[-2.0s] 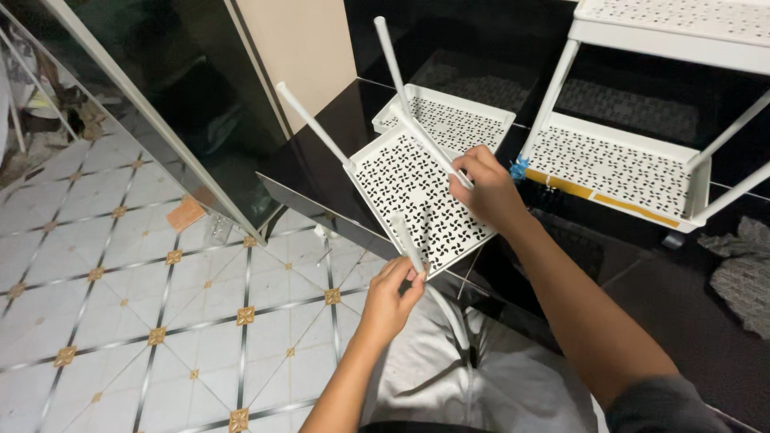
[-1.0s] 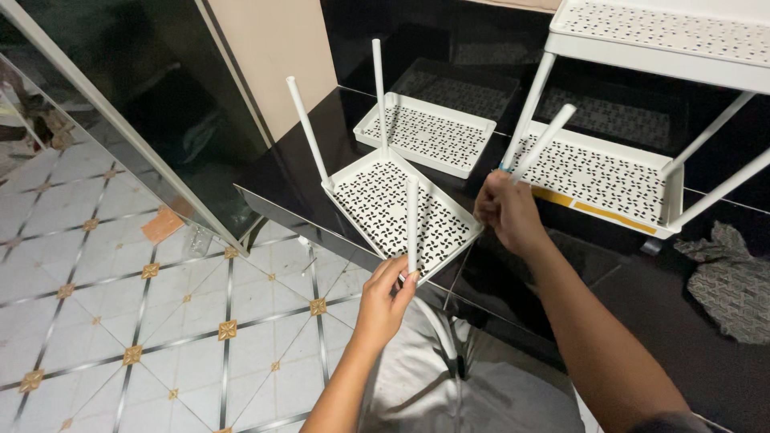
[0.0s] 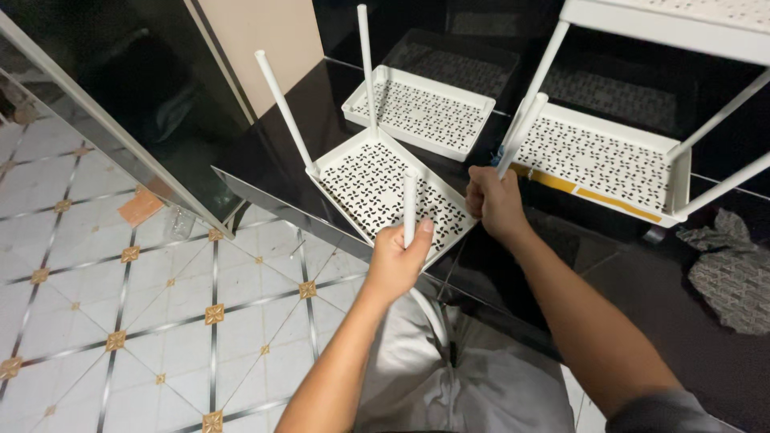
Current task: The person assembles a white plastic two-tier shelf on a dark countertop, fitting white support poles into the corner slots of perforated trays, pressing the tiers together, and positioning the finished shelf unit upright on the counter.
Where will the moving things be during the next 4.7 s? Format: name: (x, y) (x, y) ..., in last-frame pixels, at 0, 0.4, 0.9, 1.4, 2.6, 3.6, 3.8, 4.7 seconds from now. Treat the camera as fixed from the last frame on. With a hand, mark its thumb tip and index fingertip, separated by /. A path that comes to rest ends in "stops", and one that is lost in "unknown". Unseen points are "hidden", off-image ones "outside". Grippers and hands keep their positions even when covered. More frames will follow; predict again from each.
white perforated base tray with poles: (387, 192) (389, 183) (406, 189) (413, 187) (400, 224) (400, 224) (367, 196) (368, 198)
white perforated tray: (419, 112) (419, 112) (425, 101) (427, 81) (375, 41) (397, 71) (397, 74) (399, 65)
left hand: (428, 225)/(418, 258) (430, 232)/(415, 261) (452, 132)/(469, 115) (449, 101)/(473, 89) (403, 157)/(415, 136) (384, 177)/(355, 146) (443, 215)/(427, 173) (436, 195)/(445, 171)
right hand: (468, 160)/(483, 189) (463, 167)/(488, 187) (459, 164)/(465, 186) (455, 166)/(460, 184) (545, 144)/(554, 122) (440, 199)/(443, 142) (445, 195)/(442, 147) (434, 186)/(424, 142)

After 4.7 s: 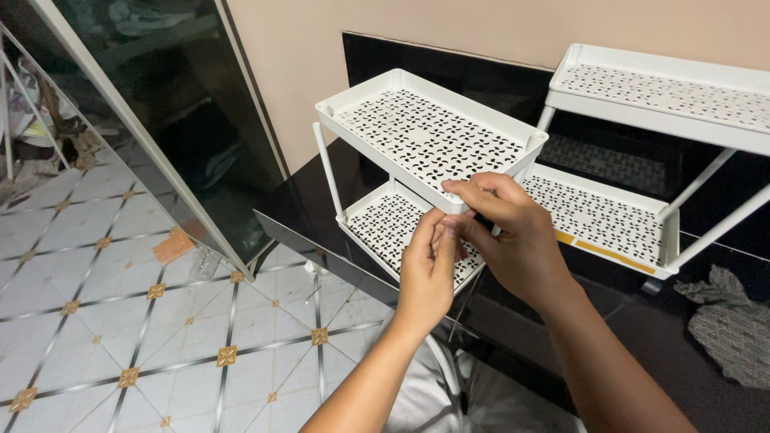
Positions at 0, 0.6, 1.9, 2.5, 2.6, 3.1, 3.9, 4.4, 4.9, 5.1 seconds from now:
white perforated base tray with poles: (397, 231) (397, 230) (424, 245) (428, 249) (427, 249) (429, 247) (427, 246) (424, 248) (422, 246) (417, 245)
left hand: (453, 230)/(460, 212) (427, 196)/(457, 239) (416, 188)/(428, 239) (406, 186)/(421, 239) (405, 186)/(420, 238) (405, 185)/(420, 240) (412, 184)/(426, 239) (387, 186)/(426, 216) (395, 204)/(443, 226) (394, 237)/(408, 228)
right hand: (452, 221)/(444, 186) (468, 217)/(443, 184) (531, 161)/(539, 125) (524, 163)/(513, 142) (529, 159)/(511, 143) (529, 140)/(520, 127) (530, 149)/(545, 112) (532, 144)/(526, 127) (534, 144)/(502, 151) (545, 172)/(557, 156)

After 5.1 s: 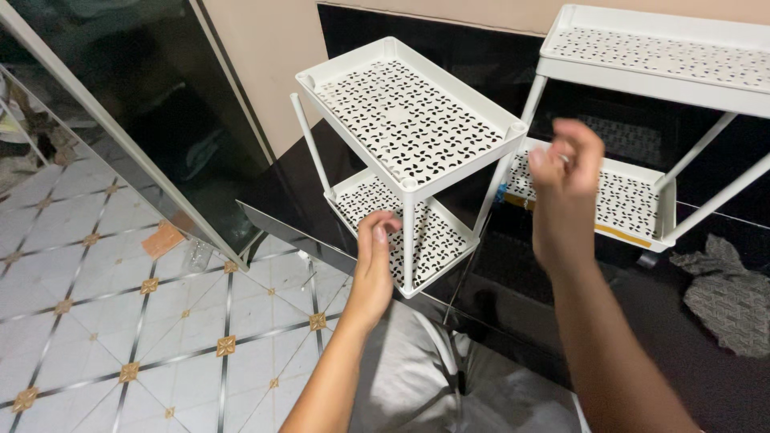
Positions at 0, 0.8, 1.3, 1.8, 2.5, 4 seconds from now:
white perforated base tray with poles: (403, 233) (386, 228) (379, 213) (394, 211) (393, 241) (421, 245)
white perforated tray: (405, 114) (402, 120) (370, 96) (375, 102) (380, 119) (395, 116)
white support pole: (492, 192) (491, 201) (439, 151) (403, 150) hidden hidden
left hand: (378, 226)/(393, 215) (322, 121)/(258, 80) (271, 168)/(265, 149) (354, 201)/(345, 192) (330, 196)/(277, 154) (436, 194)/(418, 161)
right hand: (535, 149)/(547, 131) (403, 251)/(392, 222) (468, 172)/(483, 131) (385, 271)/(389, 217) (434, 251)/(436, 214) (476, 208)/(486, 166)

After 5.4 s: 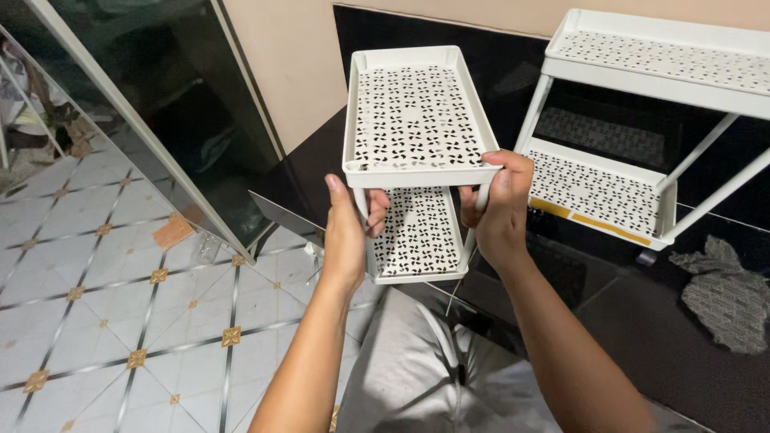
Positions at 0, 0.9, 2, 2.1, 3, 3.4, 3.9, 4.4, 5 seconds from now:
white perforated base tray with poles: (417, 229) (414, 227) (335, 210) (336, 211) (346, 203) (350, 195) (358, 188) (364, 187) (367, 182)
white perforated tray: (415, 117) (416, 114) (479, 170) (484, 181) (495, 207) (496, 207) (497, 200) stops
white support pole: hidden hidden (392, 102) (398, 110) (420, 123) (422, 124) (427, 120) (432, 119) (439, 117)
left hand: (330, 181)/(384, 208) (326, 160)/(362, 213) (468, 215)/(472, 186) (478, 228)/(488, 201) (437, 274)/(428, 237) (420, 263)/(407, 247) (431, 253)/(414, 241) (436, 253)/(416, 247) (438, 251)/(414, 249)
right hand: (505, 173)/(489, 161) (509, 162)/(494, 158) (515, 249)/(513, 233) (515, 261)/(515, 242) (523, 267)/(521, 244) (531, 261)/(529, 236) (530, 252)/(524, 229) (531, 251)/(520, 229) (522, 254)/(514, 245)

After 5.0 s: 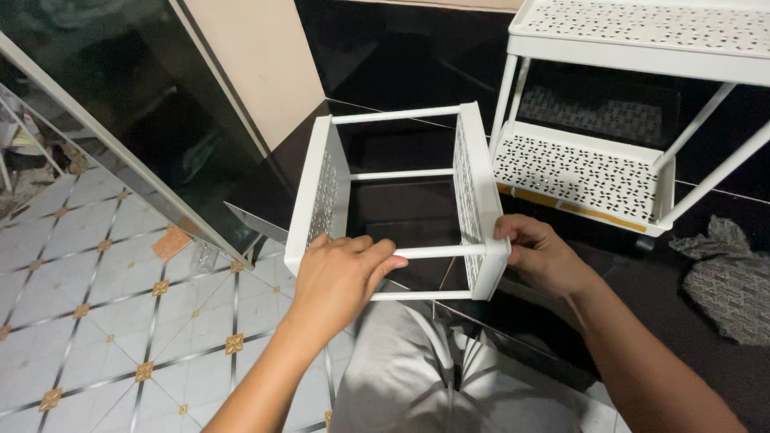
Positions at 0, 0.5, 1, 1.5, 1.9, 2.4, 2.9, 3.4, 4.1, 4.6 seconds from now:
white perforated base tray with poles: (321, 192) (320, 199) (324, 198) (321, 204) (303, 197) (304, 190) (304, 188) (308, 176) (290, 192) (323, 213)
white perforated tray: (479, 198) (479, 194) (483, 186) (480, 183) (471, 160) (500, 155) (502, 156) (496, 158) (496, 154) (489, 178)
white support pole: (395, 114) (386, 115) (384, 114) (378, 113) (358, 86) (372, 143) (387, 203) (390, 199) (376, 186) (371, 113)
left hand: (404, 263)/(380, 261) (361, 274)/(301, 200) (365, 251)/(327, 212) (318, 232)/(293, 208) (318, 265)/(301, 226) (338, 275)/(320, 254) (325, 239)/(244, 174) (343, 165)/(302, 137) (302, 234)/(272, 181) (354, 289)/(317, 247)
right hand: (504, 255)/(497, 244) (535, 246)/(514, 190) (523, 220)/(505, 188) (525, 210)/(537, 157) (513, 229)/(545, 156) (498, 248)/(493, 228) (539, 219)/(551, 167) (545, 122)/(530, 78) (553, 180)/(588, 108) (522, 252)/(546, 204)

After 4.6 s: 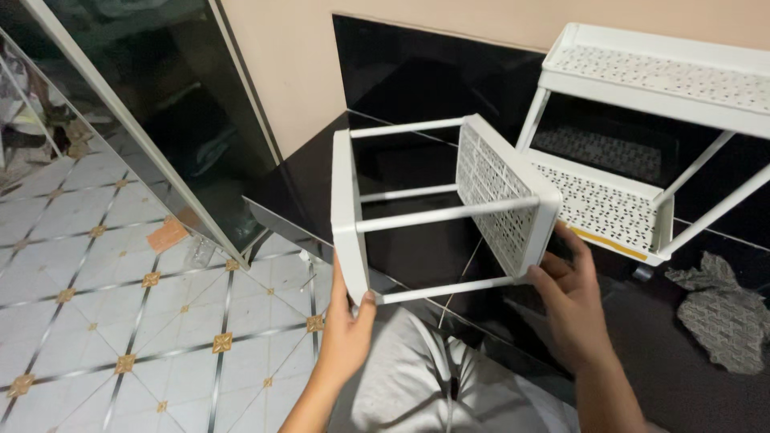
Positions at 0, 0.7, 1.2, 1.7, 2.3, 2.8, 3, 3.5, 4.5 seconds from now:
white perforated base tray with poles: (349, 216) (357, 200) (356, 199) (347, 238) (395, 235) (397, 217) (395, 197) (410, 161) (407, 142)
white perforated tray: (505, 198) (506, 204) (500, 201) (474, 134) (421, 119) (404, 119) (394, 98) (412, 62) (409, 50)
white support pole: (407, 127) (421, 127) (418, 126) (354, 112) (317, 156) (314, 159) (314, 145) (338, 113) (341, 98)
white two-tier wheeled shelf with yellow strip: (628, 144) (628, 144) (628, 144) (628, 144) (628, 144) (628, 144) (628, 144) (625, 137) (557, 115)
left hand: (370, 292)/(339, 248) (385, 265)/(361, 216) (391, 257)/(381, 257) (380, 301)/(380, 293) (432, 297)/(428, 291) (433, 282)/(419, 258) (435, 255)/(422, 235) (458, 204)/(442, 193) (452, 191)/(437, 166)
right hand: (534, 270)/(558, 228) (560, 232)/(552, 200) (542, 234)/(537, 203) (515, 201)/(513, 157) (441, 196)/(429, 161) (521, 224)/(530, 198) (534, 244)/(549, 207) (537, 226)/(540, 216) (490, 201)/(491, 192)

